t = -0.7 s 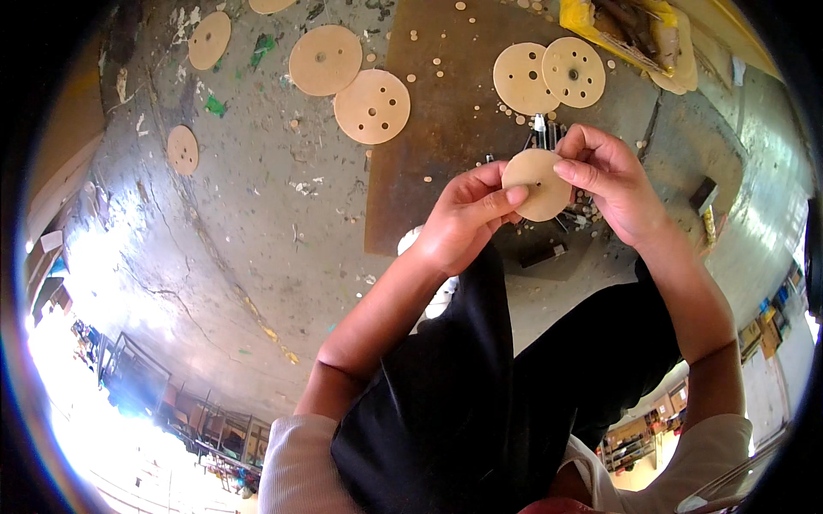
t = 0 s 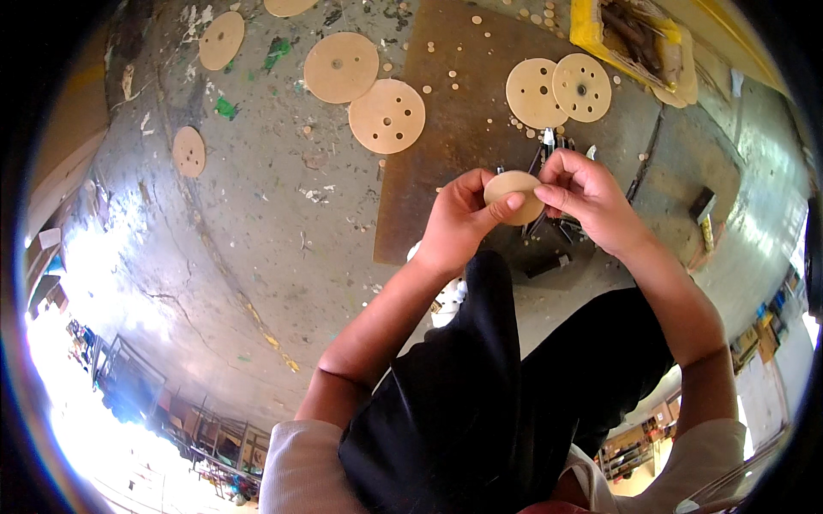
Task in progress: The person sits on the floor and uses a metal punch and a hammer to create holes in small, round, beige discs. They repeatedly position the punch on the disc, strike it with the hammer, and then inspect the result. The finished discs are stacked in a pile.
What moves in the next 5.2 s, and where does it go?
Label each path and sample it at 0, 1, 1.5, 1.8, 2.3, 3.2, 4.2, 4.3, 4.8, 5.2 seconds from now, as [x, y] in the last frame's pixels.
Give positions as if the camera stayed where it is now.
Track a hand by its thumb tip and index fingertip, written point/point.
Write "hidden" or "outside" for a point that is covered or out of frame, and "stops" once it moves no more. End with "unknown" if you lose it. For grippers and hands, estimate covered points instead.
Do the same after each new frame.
small beige disc: [514, 198] [548, 165] [526, 166] [516, 173] [513, 169] [561, 121] [582, 98] [606, 90] [582, 82] [561, 92]
large beige disc with center hole and two small holes: [341, 68] [341, 68] [341, 68] [341, 68] [343, 68] [421, 111] [498, 147] [501, 147] [480, 152] [479, 159]
left hand: [516, 196]/[514, 191] [396, 144]/[394, 135] [370, 132]/[364, 123] [365, 135]/[350, 126] [336, 83]/[302, 84] [376, 108]/[390, 82] [430, 137]/[473, 111] [433, 136]/[471, 108] [416, 142]/[458, 113] [418, 145]/[457, 124]
right hand: [538, 191]/[547, 190] [571, 165]/[573, 168] [549, 167]/[553, 166] [540, 172]/[541, 167] [536, 168]/[537, 163] [598, 125]/[588, 112] [617, 110]/[604, 104] [647, 101]/[626, 89] [618, 89]/[603, 87] [598, 95]/[584, 89]

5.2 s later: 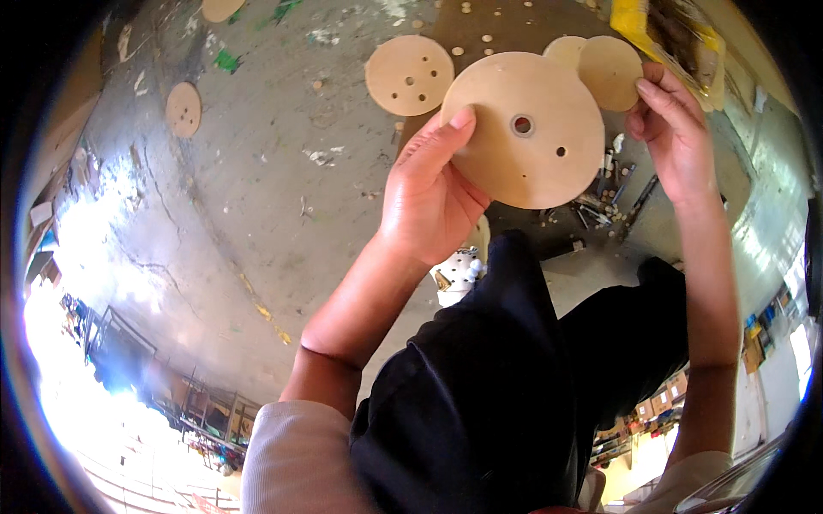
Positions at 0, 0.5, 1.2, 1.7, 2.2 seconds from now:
small beige disc: [610, 73] [672, 196] [645, 205] [673, 239] [691, 172]
large beige disc with center hole and two small holes: [522, 130] [622, 179] [408, 137] [483, 138] [483, 138]
left hand: [460, 104]/[500, 89] [610, 146]/[623, 145] [385, 135]/[374, 117] [697, 403]/[803, 308] [701, 447]/[753, 371]
right hand: [648, 84]/[632, 75] [689, 198]/[687, 199] [665, 205]/[666, 204] [677, 232]/[681, 230] [706, 140]/[712, 133]

